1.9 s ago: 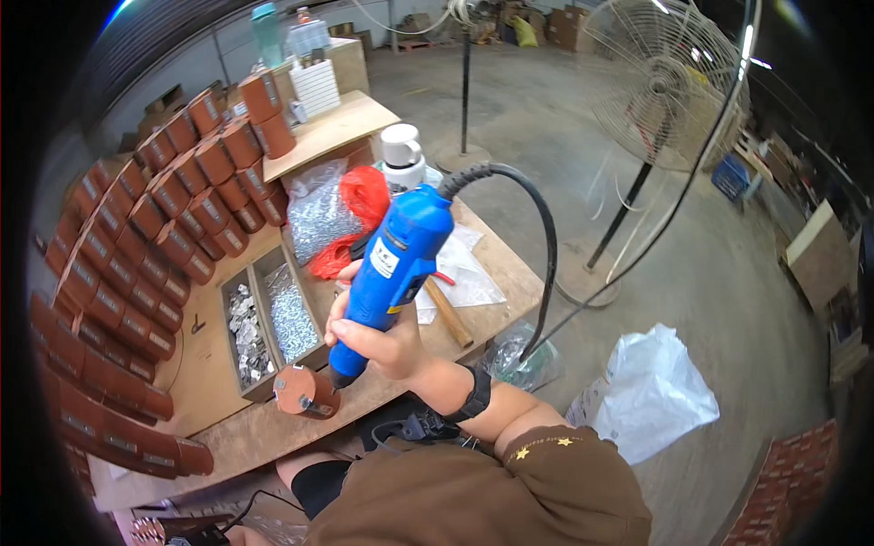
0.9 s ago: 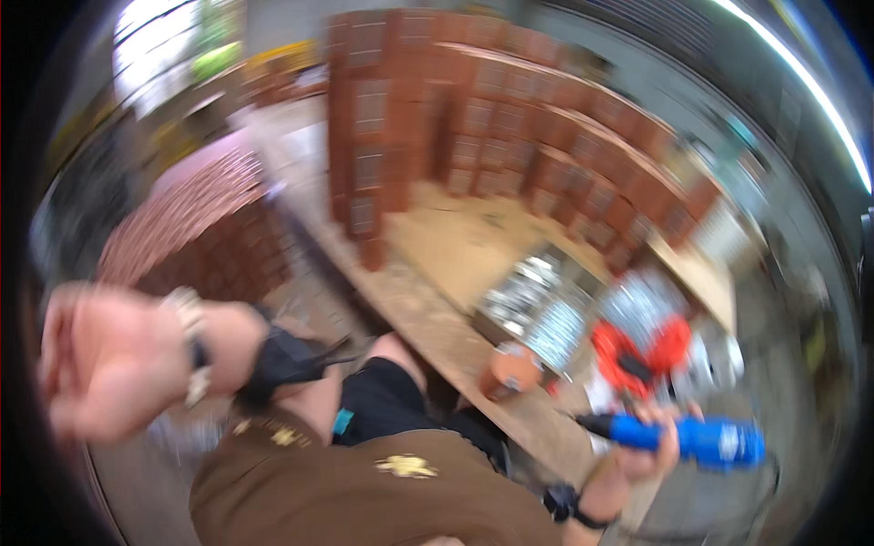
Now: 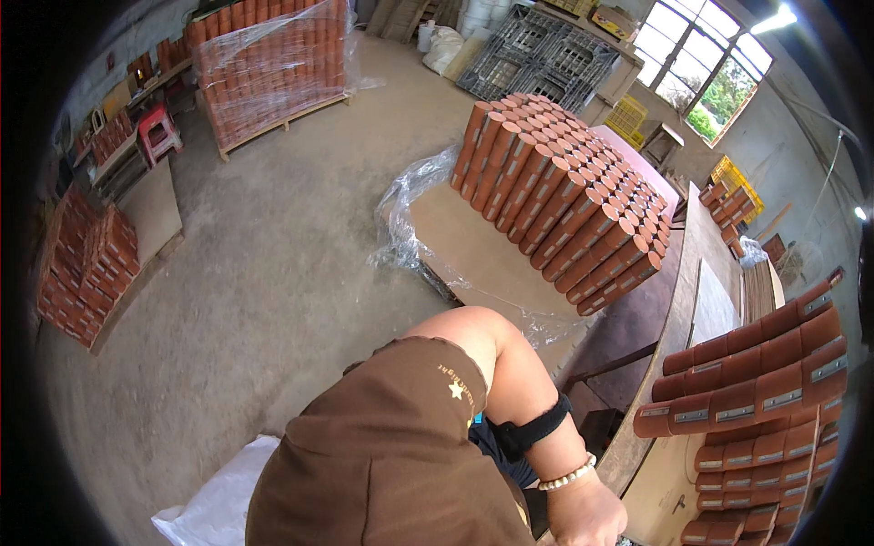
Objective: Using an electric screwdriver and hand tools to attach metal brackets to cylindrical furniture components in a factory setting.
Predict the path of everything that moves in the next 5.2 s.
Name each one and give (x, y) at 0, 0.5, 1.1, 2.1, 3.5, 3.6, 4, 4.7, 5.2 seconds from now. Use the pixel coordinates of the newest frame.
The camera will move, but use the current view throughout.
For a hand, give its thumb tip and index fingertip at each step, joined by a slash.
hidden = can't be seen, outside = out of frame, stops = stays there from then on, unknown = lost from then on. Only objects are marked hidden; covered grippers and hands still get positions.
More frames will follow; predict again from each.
left hand: outside outside (542, 164)/(539, 136) (637, 542)/(640, 541) outside outside outside outside outside
right hand: (688, 544)/(707, 539) outside outside unknown

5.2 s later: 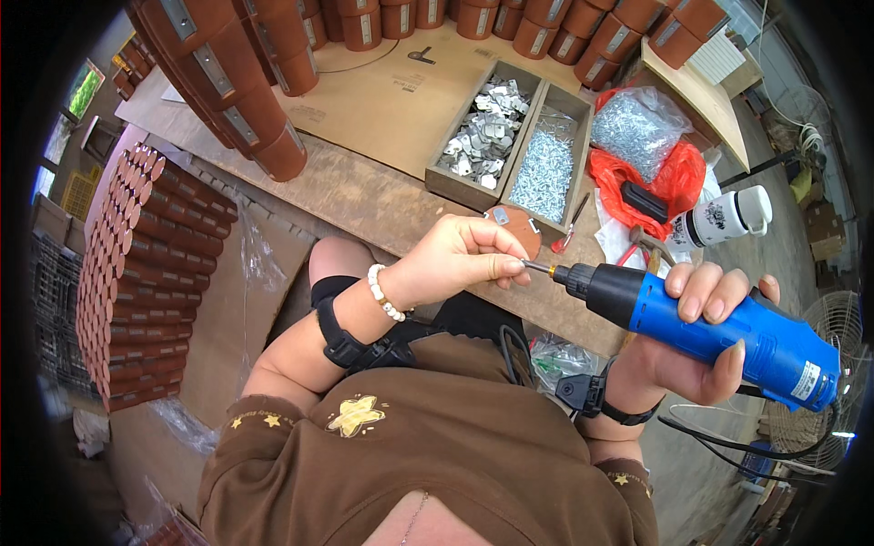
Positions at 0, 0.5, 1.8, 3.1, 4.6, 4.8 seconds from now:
blue electric screwdriver: (710, 322) (704, 305) (686, 246) (669, 201) (671, 196) (678, 216)
left hand: (516, 264)/(522, 266) (520, 284)/(526, 258) (501, 275)/(507, 253) (497, 278)/(505, 255) (496, 275)/(502, 255) (506, 287)/(512, 231)
right hand: (739, 362)/(779, 266) (724, 319)/(756, 226) (623, 238)/(664, 169) (583, 201)/(622, 146) (577, 213)/(606, 142) (587, 225)/(615, 149)

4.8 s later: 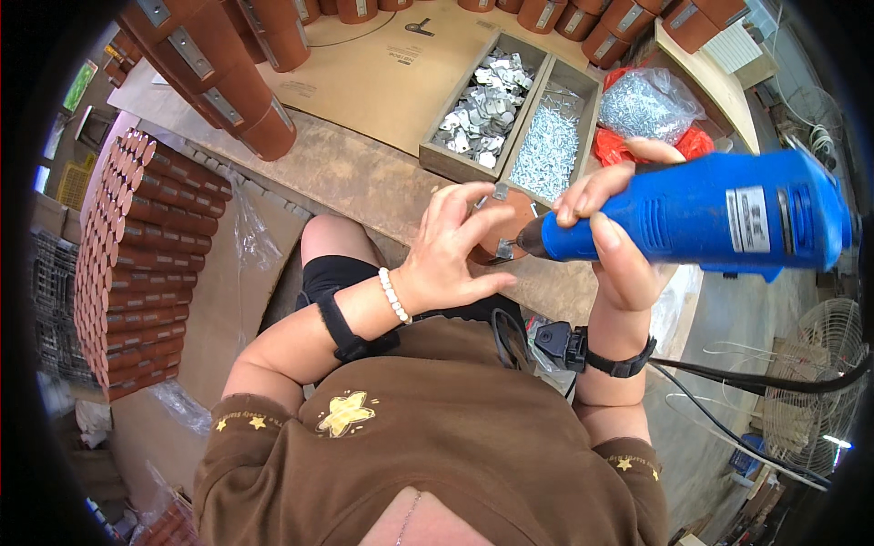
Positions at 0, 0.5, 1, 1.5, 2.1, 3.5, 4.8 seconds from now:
blue electric screwdriver: (696, 216) (735, 292) (732, 291) (733, 301) (724, 310) (724, 322) (727, 327)
brown cylinder with metal brackets: (505, 222) (512, 228) (506, 229) (506, 229) (506, 229) (506, 229) (528, 230)
small silver screw: hidden hidden hidden hidden (553, 240) (551, 246) (571, 237)
left hand: (503, 273)/(510, 215) (500, 260)/(532, 171) (537, 167)/(546, 157) (542, 163)/(543, 161) (545, 255)/(544, 247) (540, 247)/(546, 249) (527, 265)/(537, 220)
right hand: (595, 218)/(629, 133) (724, 297)/(765, 221) (730, 293)/(756, 231) (740, 306)/(766, 247) (759, 339)/(786, 263) (755, 367)/(790, 279) (757, 361)/(788, 291)

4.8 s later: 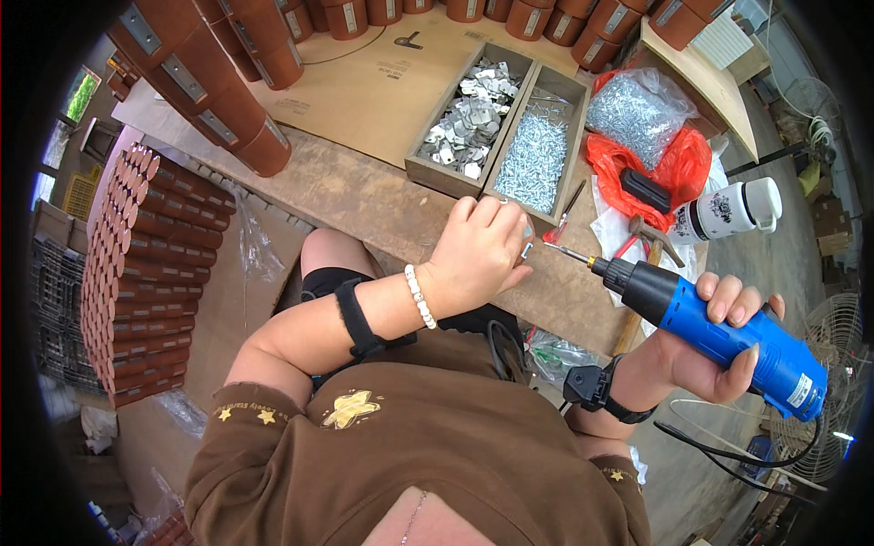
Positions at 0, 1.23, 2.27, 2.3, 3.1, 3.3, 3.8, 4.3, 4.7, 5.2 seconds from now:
blue electric screwdriver: (717, 332) (704, 330) (676, 299) (675, 298) (670, 233) (668, 240) (664, 216) (664, 219) (661, 234) (728, 291)
brown cylinder with metal brackets: (516, 239) (486, 238) (482, 237) (482, 238) (477, 235) (475, 234) (471, 236) (471, 237) (475, 238) (487, 243)
small silver screw: (550, 244) (525, 260) (474, 265) (474, 266) hidden hidden hidden hidden hidden hidden
left hand: (515, 274)/(523, 228) (478, 275)/(485, 252) (493, 278)/(489, 255) (493, 278)/(489, 256) (493, 280)/(489, 259) (493, 280)/(489, 258) (492, 280)/(488, 258) (490, 278)/(488, 258) (500, 277)/(497, 208) (477, 258)/(538, 212)
right hand: (750, 367)/(783, 290) (737, 357)/(768, 277) (595, 284)/(673, 202) (591, 284)/(671, 201) (559, 227)/(622, 152) (531, 238)/(595, 166) (526, 225)/(577, 158) (535, 227)/(589, 160) (544, 235)/(599, 158) (717, 286)/(749, 220)

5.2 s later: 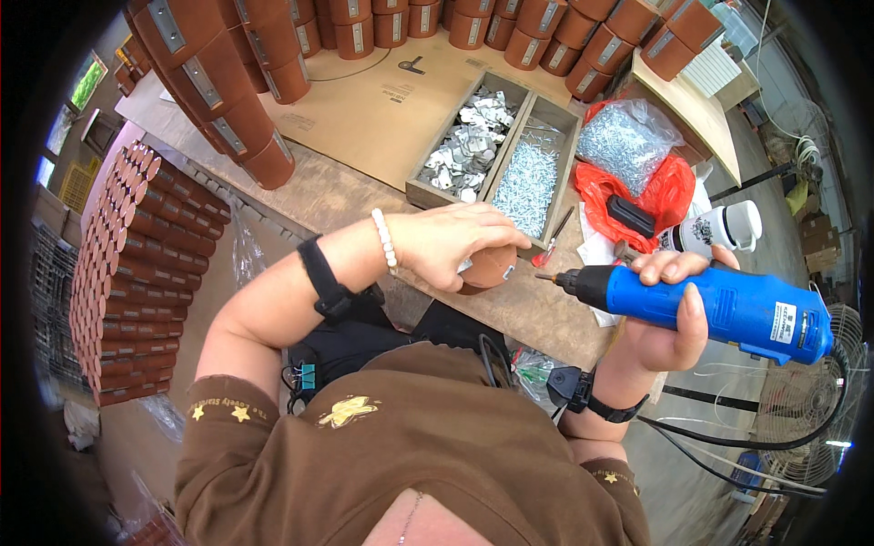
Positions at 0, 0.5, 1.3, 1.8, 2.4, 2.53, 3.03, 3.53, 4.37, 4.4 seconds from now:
blue electric screwdriver: (703, 304) (704, 320) (700, 321) (687, 323) (689, 330) (688, 329) (689, 341) (690, 354) (679, 334) (679, 334)
small silver screw: hidden hidden (523, 251) (504, 272) (508, 269) (508, 269) (510, 280) (510, 293) (521, 267) (522, 267)
left hand: (471, 278)/(529, 236) (511, 199)/(514, 197) (508, 254)/(506, 250) (490, 277)/(488, 275) (501, 280)/(510, 274) (499, 276)/(505, 276) (496, 283)/(501, 287) (498, 292)/(503, 297) (492, 289)/(486, 220) (490, 287)/(487, 218)
right hand: (692, 299)/(723, 240) (698, 314)/(724, 263) (740, 342)/(761, 278) (730, 344)/(751, 268) (714, 349)/(746, 270) (712, 348)/(745, 268) (714, 366)/(752, 277) (699, 388)/(754, 291) (715, 360)/(747, 291) (716, 360)/(748, 291)

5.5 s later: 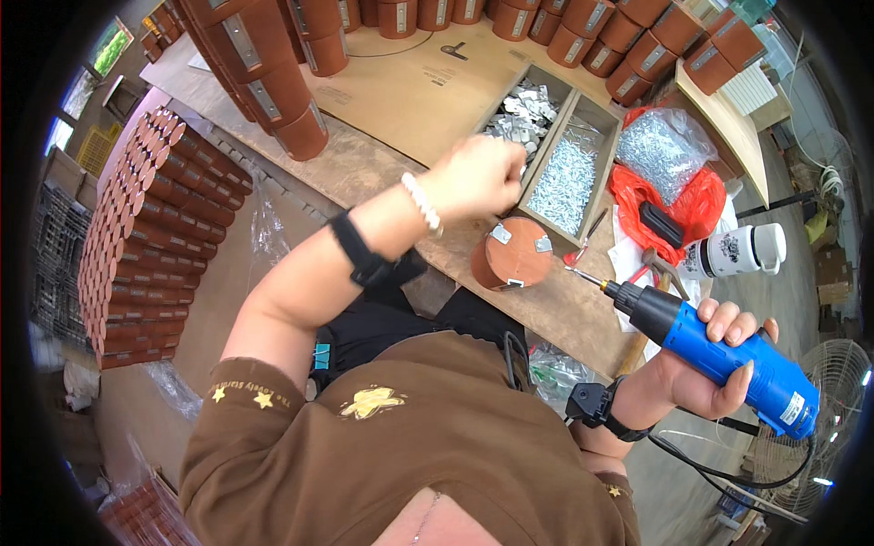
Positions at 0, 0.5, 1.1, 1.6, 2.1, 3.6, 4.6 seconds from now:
blue electric screwdriver: (721, 352) (713, 348) (691, 330) (686, 329) (686, 327) (698, 268) (694, 244)
small silver screw: (571, 269) (560, 273) (531, 273) (528, 272) (526, 272) hidden hidden
left hand: (512, 188)/(507, 181) (504, 292)/(514, 270) (506, 288)/(515, 267) (505, 288)/(512, 266) (505, 290)/(511, 268) (516, 291)/(514, 270) (513, 290)/(513, 271)
right hand: (745, 376)/(775, 314) (743, 372)/(770, 306) (692, 332)/(726, 271) (680, 334)/(718, 268) (668, 328)/(713, 269) (596, 250)/(659, 198) (574, 240)/(626, 187)

